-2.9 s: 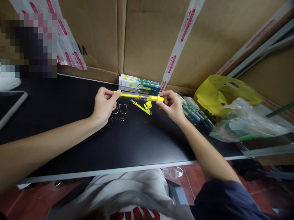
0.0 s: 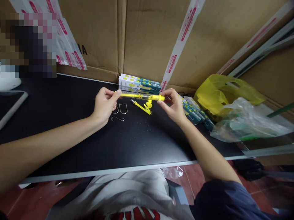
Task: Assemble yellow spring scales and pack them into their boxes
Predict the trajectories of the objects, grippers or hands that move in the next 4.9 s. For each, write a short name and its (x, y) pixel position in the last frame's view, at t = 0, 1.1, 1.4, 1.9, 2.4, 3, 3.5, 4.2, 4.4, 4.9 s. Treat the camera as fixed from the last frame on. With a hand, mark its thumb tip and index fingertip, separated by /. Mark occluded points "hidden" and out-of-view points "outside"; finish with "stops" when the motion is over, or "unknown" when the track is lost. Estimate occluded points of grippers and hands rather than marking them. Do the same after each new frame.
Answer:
yellow spring scale: (140, 96) (140, 97) (140, 97) (140, 97) (142, 96) (149, 102) (150, 102) (130, 109) (119, 98) (120, 100)
left hand: (120, 91)/(112, 95) (120, 91)/(114, 95) (120, 92)/(113, 96) (121, 92)/(113, 95) (123, 93)/(116, 94) (137, 111)/(140, 104) (137, 112)/(140, 106) (135, 104)/(136, 99) (124, 91)/(124, 88) (125, 93)/(125, 90)
right hand: (157, 101)/(160, 97) (157, 102)/(161, 96) (158, 102)/(160, 97) (157, 103)/(160, 98) (160, 100)/(163, 95) (169, 93)/(167, 90) (168, 93)/(167, 91) (151, 104)/(149, 94) (144, 110)/(140, 106) (127, 111)/(128, 112)

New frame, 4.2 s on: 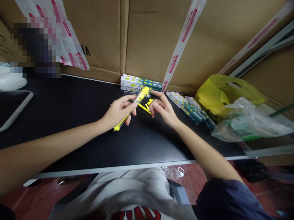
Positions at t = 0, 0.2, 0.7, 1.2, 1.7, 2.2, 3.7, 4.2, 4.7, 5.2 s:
yellow spring scale: (132, 109) (121, 97) (123, 99) (122, 105) (126, 119) (126, 124) (124, 127) stops
metal wire ring handle: (126, 109) (126, 109) (131, 109) (137, 109) (144, 109) (149, 107) (145, 103) (149, 104) (151, 104) (151, 106)
left hand: (137, 104)/(138, 99) (126, 91)/(126, 88) (127, 93)/(127, 90) (128, 96)/(125, 95) (137, 107)/(136, 108) (138, 114)/(139, 114) (139, 107)/(137, 117) (140, 108)/(137, 122) (139, 106)/(140, 118) (140, 106)/(140, 120)
right hand: (153, 104)/(150, 94) (146, 109)/(142, 106) (128, 111)/(129, 112) (134, 113)/(134, 112) (150, 103)/(154, 104) (152, 101)/(157, 104) (140, 113)/(146, 112) (141, 115)/(148, 113) (142, 115)/(149, 114) (141, 117)/(147, 115)

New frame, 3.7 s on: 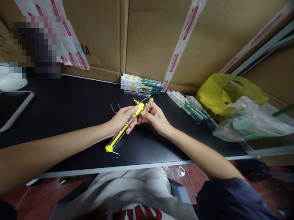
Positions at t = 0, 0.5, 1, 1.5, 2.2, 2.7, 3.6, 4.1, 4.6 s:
yellow spring scale: (125, 127) (124, 128) (125, 125) (124, 126) (127, 121) (131, 125) (155, 104) (156, 104) (160, 102)
metal wire ring handle: (146, 103) (150, 104) (152, 103) (152, 106) (141, 114) (144, 119) (160, 99) (161, 98) hidden
left hand: (139, 107)/(138, 116) (141, 108)/(138, 122) (140, 106)/(141, 118) (141, 106)/(141, 119) (138, 109)/(137, 110) (145, 113)/(137, 112) (149, 126)/(147, 116) (148, 129)/(148, 118) (148, 130)/(149, 116)
right hand: (141, 112)/(147, 112) (142, 114)/(149, 113) (143, 114)/(150, 113) (142, 117)/(148, 115) (149, 113)/(151, 112) (143, 114)/(142, 111) (165, 91)/(159, 89) (166, 90)/(161, 87) (170, 87)/(168, 83)

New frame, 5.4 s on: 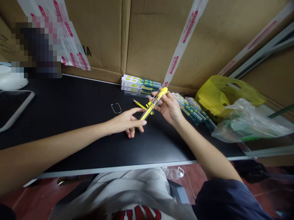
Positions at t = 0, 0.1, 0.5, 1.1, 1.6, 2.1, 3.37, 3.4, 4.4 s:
yellow spring scale: (153, 106) (149, 109) (140, 111) (136, 112) (130, 112) (131, 113) (130, 110) (130, 111) (130, 108)
long white and teal box: (187, 109) (187, 109) (187, 109) (187, 109) (187, 109) (187, 108) (167, 120) (169, 121) (154, 110)
left hand: (147, 122)/(145, 111) (147, 118)/(145, 112) (145, 117)/(141, 110) (143, 118)/(138, 108) (140, 113)/(139, 104) (140, 115)/(142, 106) (141, 112)/(138, 107) (141, 113)/(137, 108) (141, 111)/(137, 112)
right hand: (162, 94)/(161, 90) (160, 96)/(159, 92) (151, 105)/(152, 100) (147, 109)/(151, 105) (165, 97)/(165, 90) (175, 104)/(183, 99) (146, 119)/(145, 106) (145, 120)/(144, 106) (145, 120)/(145, 109)

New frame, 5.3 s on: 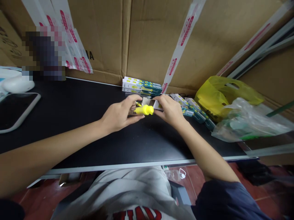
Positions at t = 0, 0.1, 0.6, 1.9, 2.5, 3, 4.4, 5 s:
yellow spring scale: (133, 111) (135, 114) (135, 111) (140, 111) (146, 103) (142, 114) stops
long white and teal box: (174, 108) (174, 108) (176, 107) (173, 115) (178, 113) (168, 119) stops
left hand: (143, 115)/(139, 101) (144, 118)/(139, 106) (141, 116)/(136, 109) (136, 117)/(133, 107) (131, 98)/(126, 97) (141, 111)/(135, 110) (143, 120)/(140, 117) (138, 116)/(140, 116)
right hand: (151, 108)/(153, 101) (151, 110)/(151, 102) (150, 112)/(148, 103) (150, 115)/(149, 110) (156, 109)/(154, 101) (145, 119)/(144, 106) (144, 123)/(145, 114) (145, 121)/(147, 112)

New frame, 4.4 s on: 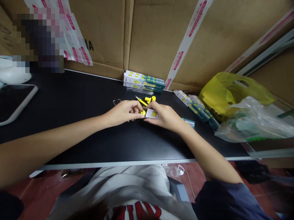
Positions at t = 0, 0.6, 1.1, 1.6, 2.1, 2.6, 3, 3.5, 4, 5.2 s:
left hand: (145, 117)/(142, 114) (140, 113)/(142, 113) (143, 113)/(140, 114) (143, 115)/(142, 114) (143, 115)/(143, 117) (143, 114)/(146, 114) (142, 117)/(142, 113) (140, 113)/(141, 106) (140, 114)/(141, 112) (144, 111)/(137, 108)

